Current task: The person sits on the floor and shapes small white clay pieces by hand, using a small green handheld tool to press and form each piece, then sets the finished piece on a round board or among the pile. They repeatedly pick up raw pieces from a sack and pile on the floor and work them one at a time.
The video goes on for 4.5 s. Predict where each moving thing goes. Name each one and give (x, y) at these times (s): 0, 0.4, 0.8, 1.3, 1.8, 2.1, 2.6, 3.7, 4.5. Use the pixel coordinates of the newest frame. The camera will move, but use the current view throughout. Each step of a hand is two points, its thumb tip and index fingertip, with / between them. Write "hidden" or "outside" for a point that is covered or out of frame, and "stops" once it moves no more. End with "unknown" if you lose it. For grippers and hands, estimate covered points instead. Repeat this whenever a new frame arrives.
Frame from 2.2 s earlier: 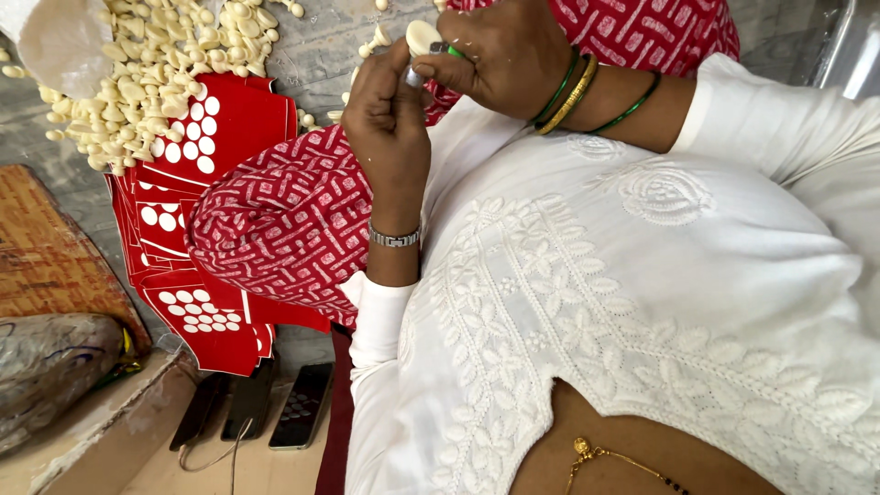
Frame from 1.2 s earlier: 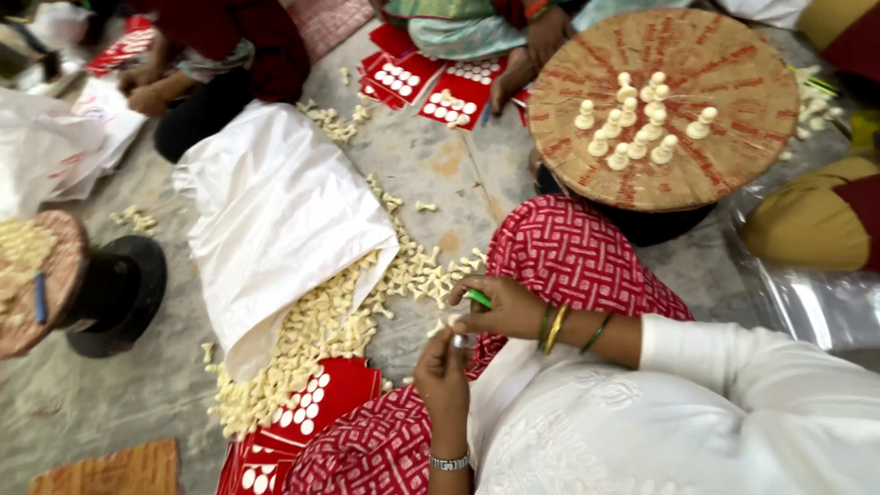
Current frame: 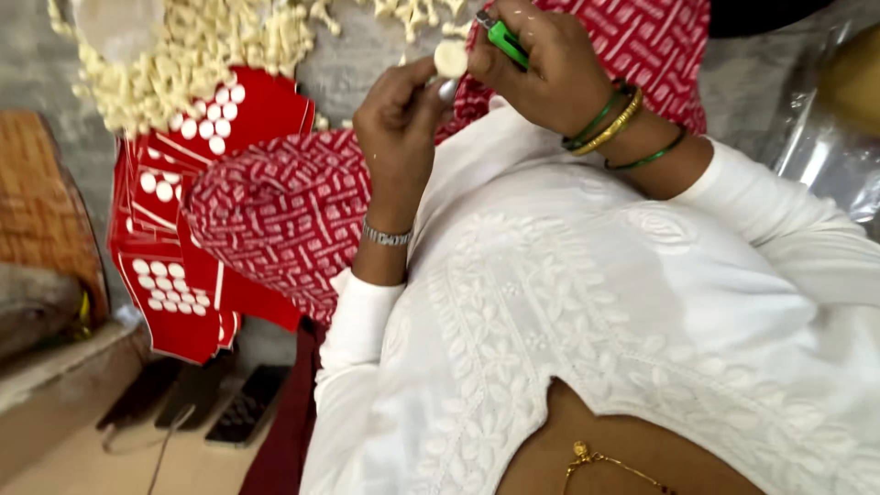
green craft knife: (506, 43) (489, 69) (485, 78) (479, 80) outside outside outside (517, 7) (501, 45)
white chess pawn: (450, 59) (458, 59) (457, 60) outside outside outside outside stops
white chess pawn: hidden hidden hidden hidden hidden hidden hidden (473, 52) (454, 58)
left hand: (441, 88)/(437, 68) (442, 82)/(441, 62) (436, 87)/(435, 66) (447, 80)/(456, 54) (358, 72)/(336, 57) (383, 116)/(360, 89) (381, 105)/(370, 89) (462, 76)/(464, 59) (446, 78)/(436, 59)
right hand: (470, 64)/(491, 48) (454, 99)/(477, 70) (452, 94)/(477, 84) (455, 98)/(460, 56) outside outside outside (472, 38)/(465, 44) (448, 95)/(465, 42)

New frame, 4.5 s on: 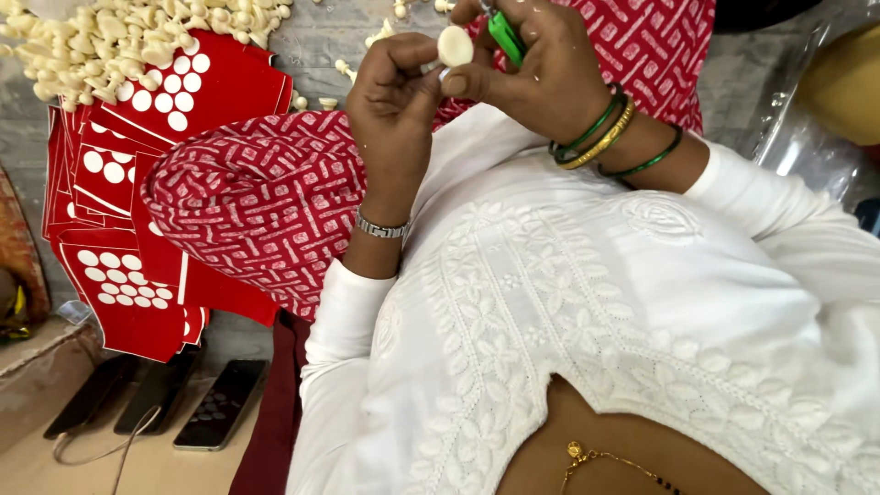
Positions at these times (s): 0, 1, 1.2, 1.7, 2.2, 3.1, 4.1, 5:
green craft knife: (505, 37) (499, 63) (496, 65) (495, 59) (493, 58) (473, 65) (495, 52) outside
white chess pawn: (455, 47) (468, 51) (472, 51) (485, 48) (493, 47) (463, 43) (469, 41) outside
left hand: (444, 67)/(434, 46) (449, 68)/(451, 42) (446, 71)/(452, 44) (440, 75)/(447, 52) (441, 76)/(451, 54) (430, 82)/(433, 65) (431, 51)/(418, 31) (385, 80)/(369, 59)
right hand: (450, 86)/(467, 31) (463, 92)/(506, 70) (464, 88)/(503, 70) (475, 96)/(495, 46) (468, 95)/(495, 41) (456, 91)/(457, 66) (469, 49)/(443, 11) outside

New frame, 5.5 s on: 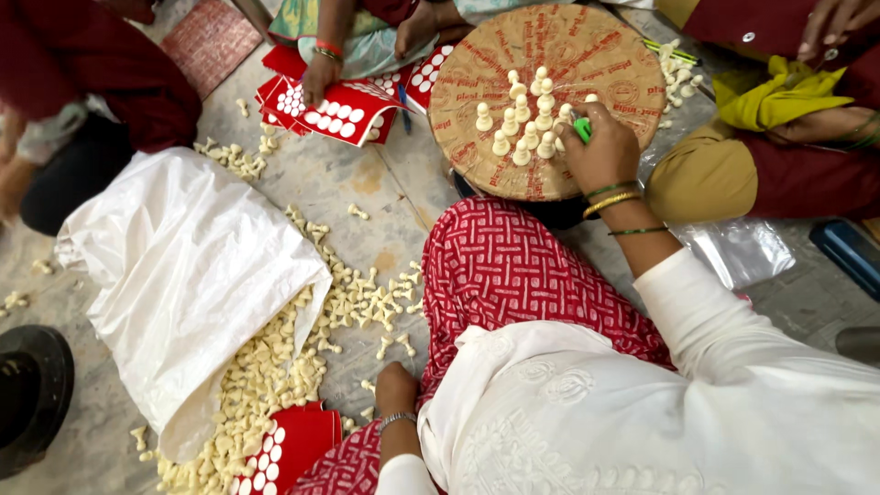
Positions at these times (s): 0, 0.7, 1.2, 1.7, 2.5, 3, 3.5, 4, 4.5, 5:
green craft knife: (583, 129) (587, 127) (525, 209) (436, 325) (439, 333) (451, 291) (448, 279) (443, 300) (438, 324) (443, 328)
white chess pawn: hidden hidden (395, 327) (415, 331) (419, 332) (436, 329) (428, 317) (414, 323) (421, 334) (424, 330)
left hand: (407, 372)/(404, 370) (384, 351)/(375, 354) (400, 335)/(395, 320) (407, 347)/(399, 332) (411, 353)/(402, 333) (418, 341)/(418, 335) (420, 344)/(417, 317) (416, 343)/(410, 338) (418, 348)/(409, 336) (419, 352)/(408, 337)
right hand: (557, 129)/(576, 115) (570, 133)/(583, 116) (469, 280)/(473, 280) (424, 361)/(442, 325) (422, 356)/(435, 335) (441, 335)/(447, 318) (431, 302)/(432, 311) (430, 298)/(433, 300) (421, 363)/(450, 325) (428, 357)/(456, 323)

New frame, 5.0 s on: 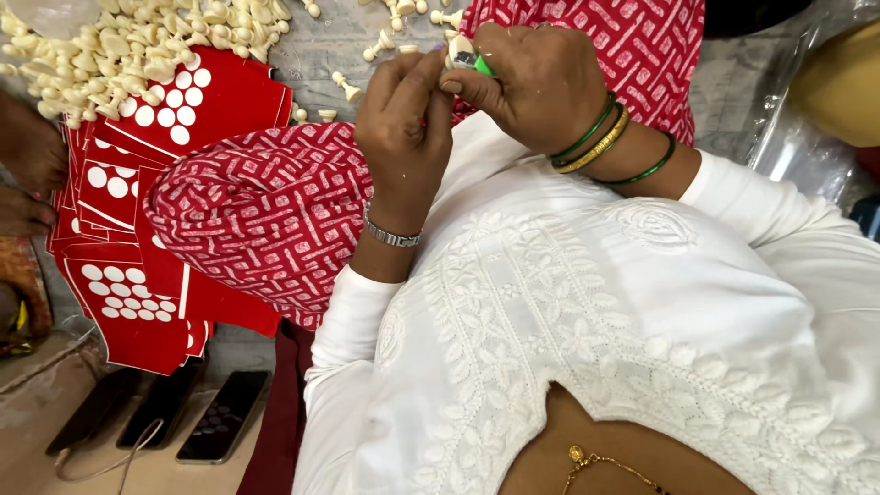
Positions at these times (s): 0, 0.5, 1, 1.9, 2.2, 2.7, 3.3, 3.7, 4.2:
green craft knife: (483, 65) (499, 37) (508, 56) (490, 69) (484, 66) (488, 64) (559, 20) outside outside
white chess pawn: (459, 51) (468, 49) (469, 59) (467, 57) (466, 54) (450, 48) (553, 1) outside outside
left hand: (437, 78)/(439, 48) (452, 74)/(450, 45) (464, 84)/(473, 61) (436, 83)/(446, 45) (435, 83)/(443, 47) (424, 82)/(421, 55) (423, 94)/(422, 71) (366, 100)/(334, 76) (352, 42)/(348, 39)
right hand: (446, 91)/(499, 69) (452, 81)/(510, 50) (476, 84)/(469, 40) (461, 92)/(501, 81) (456, 88)/(490, 75) (450, 83)/(465, 43) (519, 18)/outside outside outside

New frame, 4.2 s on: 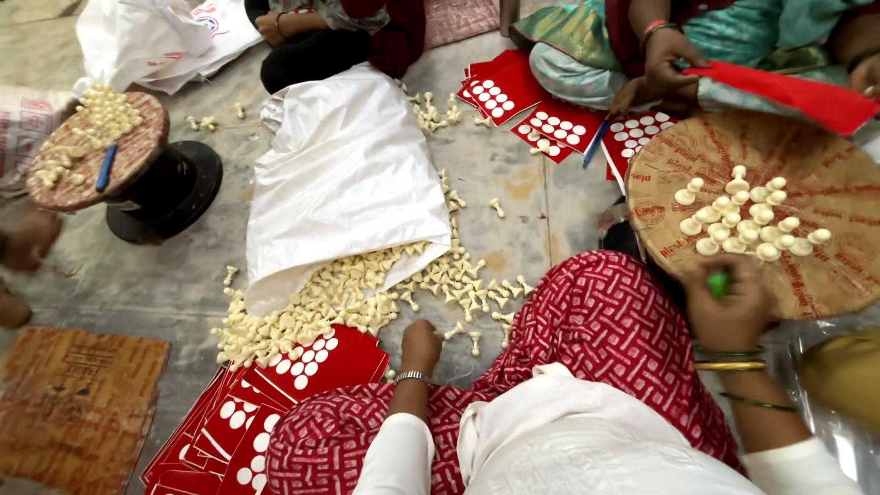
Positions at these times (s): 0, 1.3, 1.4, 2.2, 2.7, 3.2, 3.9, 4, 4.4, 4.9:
green craft knife: (718, 283) (502, 312) (497, 327) (500, 345) (500, 351) (513, 345) (485, 343) (486, 342) (492, 339) (491, 351)
white chess pawn: hidden (484, 326) (484, 326) (486, 342) (487, 344) (494, 338) (473, 344) stops
left hand: (438, 333)/(436, 331) (481, 335)/(485, 323) (480, 335)/(483, 323) (477, 351)/(485, 343) (483, 351)/(489, 344) (491, 368)/(495, 354) (470, 356)/(471, 349) (466, 355)/(469, 347) (468, 359)/(470, 360) (473, 356)/(477, 350)
right hand: (695, 266)/(709, 272) (503, 315)/(509, 325) (498, 326)/(514, 331) (483, 361)/(506, 340) (483, 362)/(510, 352) (506, 356)/(527, 352) (475, 354)/(492, 344) (475, 353)/(494, 344) (475, 357)/(497, 341) (476, 363)/(499, 354)

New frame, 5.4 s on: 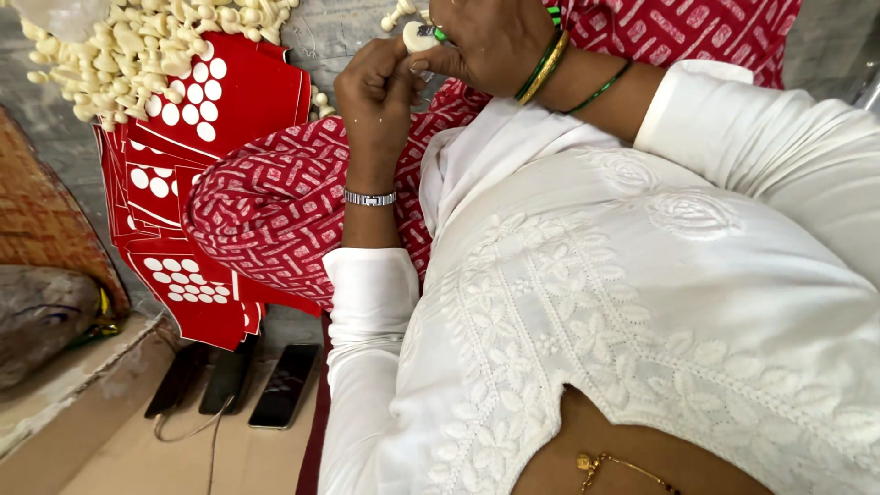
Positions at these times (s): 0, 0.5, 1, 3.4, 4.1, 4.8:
green craft knife: (439, 34) (440, 29) outside outside outside outside
white chess pawn: (418, 37) (420, 35) (432, 1) hidden hidden hidden
white chess pawn: hidden hidden hidden hidden (398, 50) (443, 29)
left hand: (415, 56)/(418, 39) (419, 49)/(423, 36) (445, 19)/outside (413, 52)/(410, 44) (405, 56)/(394, 46) (445, 57)/(433, 15)
right hand: (421, 68)/(459, 32) (425, 64)/(439, 21) (447, 19)/outside outside outside (542, 29)/(536, 24)

